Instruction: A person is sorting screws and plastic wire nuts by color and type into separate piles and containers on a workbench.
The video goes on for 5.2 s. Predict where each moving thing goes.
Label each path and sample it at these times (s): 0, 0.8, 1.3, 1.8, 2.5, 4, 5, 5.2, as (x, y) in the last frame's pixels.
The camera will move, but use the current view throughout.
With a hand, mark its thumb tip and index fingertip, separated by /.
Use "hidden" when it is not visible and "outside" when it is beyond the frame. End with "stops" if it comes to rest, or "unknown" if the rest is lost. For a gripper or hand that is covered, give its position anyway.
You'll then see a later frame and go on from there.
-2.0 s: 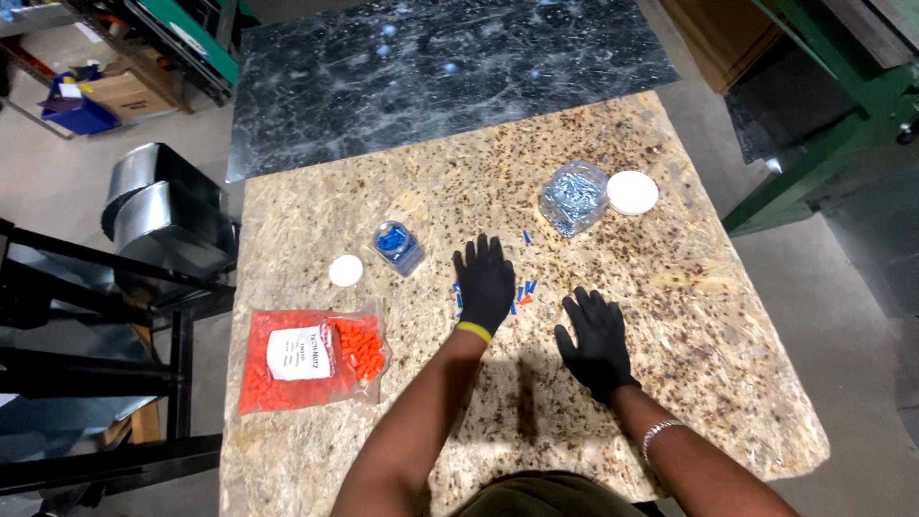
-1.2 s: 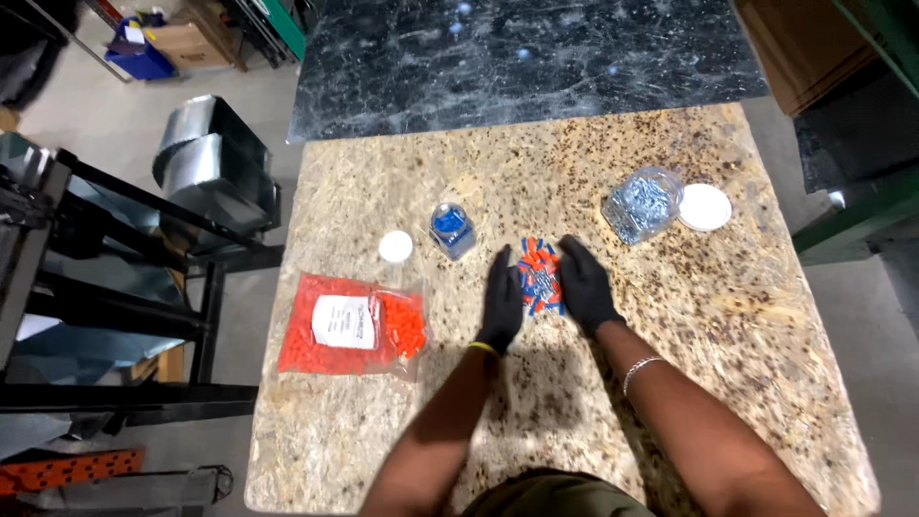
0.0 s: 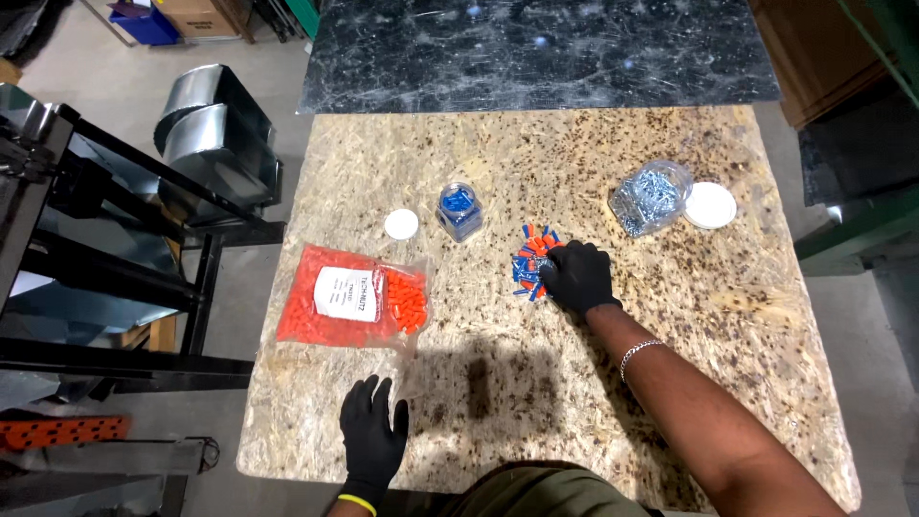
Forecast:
small silver screw: hidden (578, 240) (684, 185) hidden hidden hidden hidden hidden
right hand: (546, 271)/(556, 274) (591, 238)/(582, 232) (683, 165)/(681, 165) (590, 217)/(586, 225) (572, 248)/(575, 253) (551, 266)/(546, 263) (558, 249)/(555, 249) (569, 247)/(564, 245)

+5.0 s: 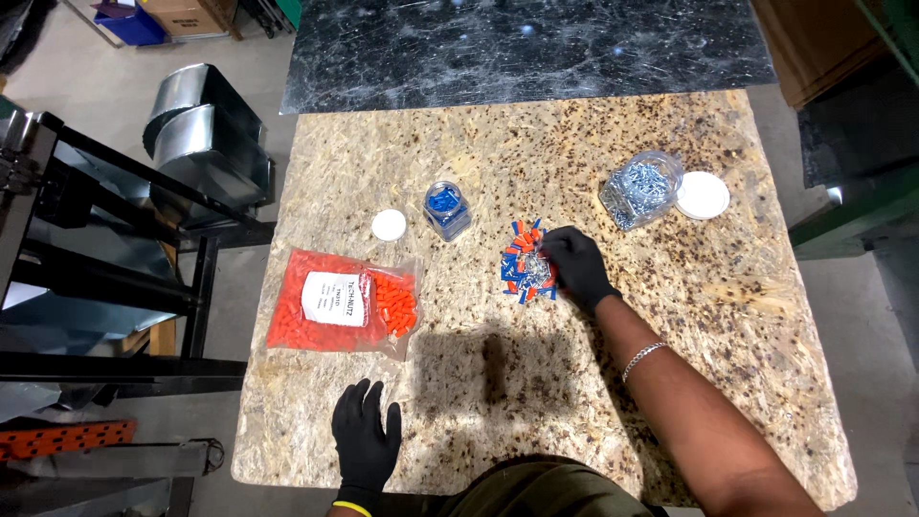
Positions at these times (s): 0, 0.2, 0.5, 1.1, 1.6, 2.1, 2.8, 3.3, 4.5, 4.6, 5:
right hand: (544, 245)/(541, 245) (556, 242)/(551, 240) (569, 235)/(567, 227) (554, 217)/(548, 214) (514, 225)/(511, 216) (558, 222)/(549, 213) (665, 196)/(667, 172) (567, 282)/(566, 270) (533, 261)/(530, 262) (531, 261)/(532, 264) (548, 241)/(542, 241)

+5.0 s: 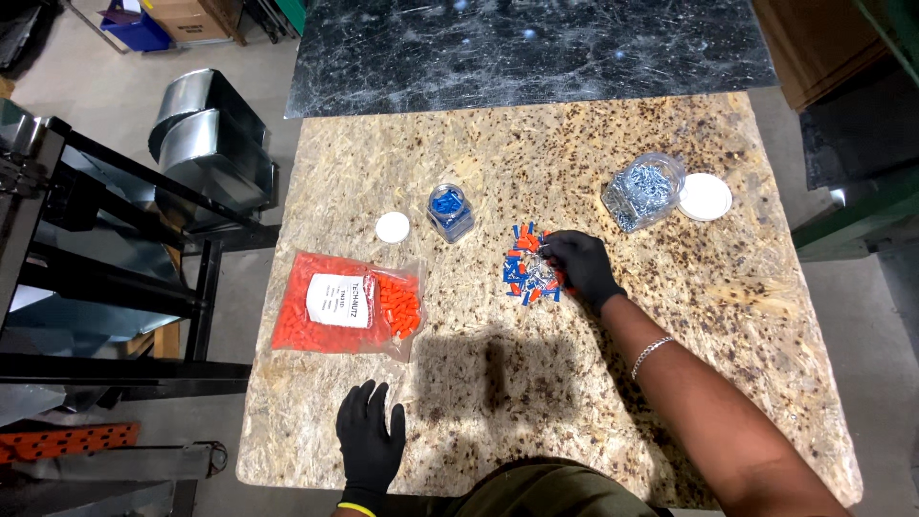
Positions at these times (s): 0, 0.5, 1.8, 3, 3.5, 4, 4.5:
small silver screw: hidden hidden hidden (627, 198) (647, 204) hidden hidden
right hand: (551, 244)/(544, 243) (614, 188)/(605, 187) (535, 259)/(542, 256) (613, 180)/(601, 187) (636, 187)/(639, 181) (537, 239)/(536, 228) (538, 241)/(538, 232)

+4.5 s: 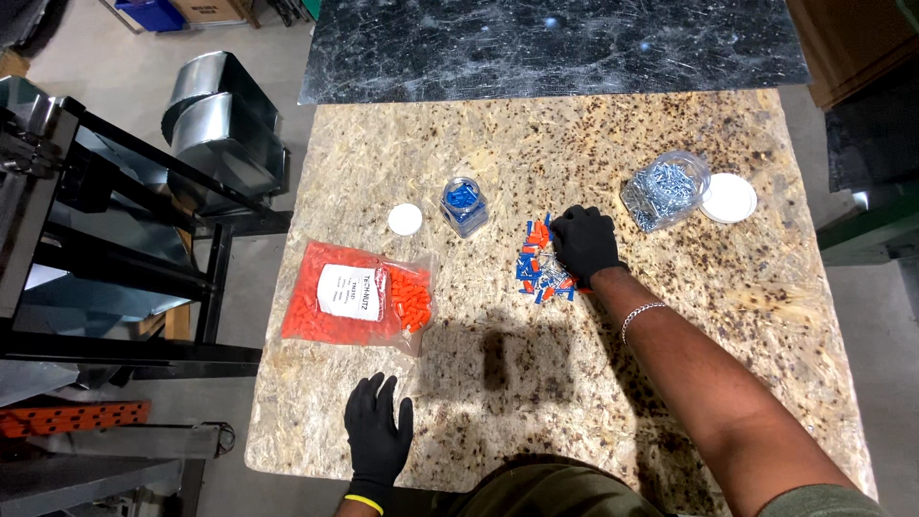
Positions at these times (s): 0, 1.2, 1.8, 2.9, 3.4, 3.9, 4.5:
right hand: (553, 237)/(553, 227) (557, 252)/(551, 244) (556, 231)/(551, 229) (593, 208)/(594, 216) (557, 240)/(569, 229) (551, 228)/(550, 218) (449, 279)/(471, 290)

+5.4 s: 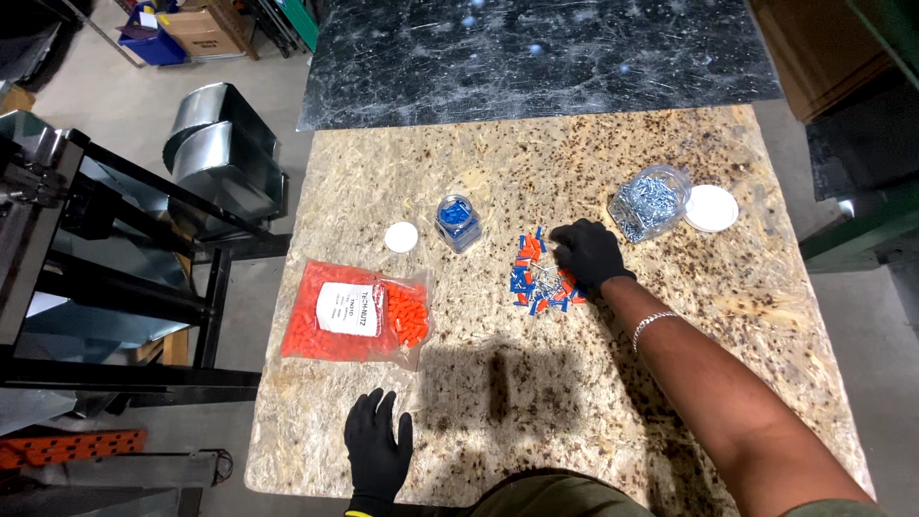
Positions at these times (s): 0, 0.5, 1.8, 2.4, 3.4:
right hand: (559, 251)/(553, 235) (539, 240)/(534, 236) (485, 186)/(482, 180) (599, 244)/(594, 236) (570, 253)/(578, 272)

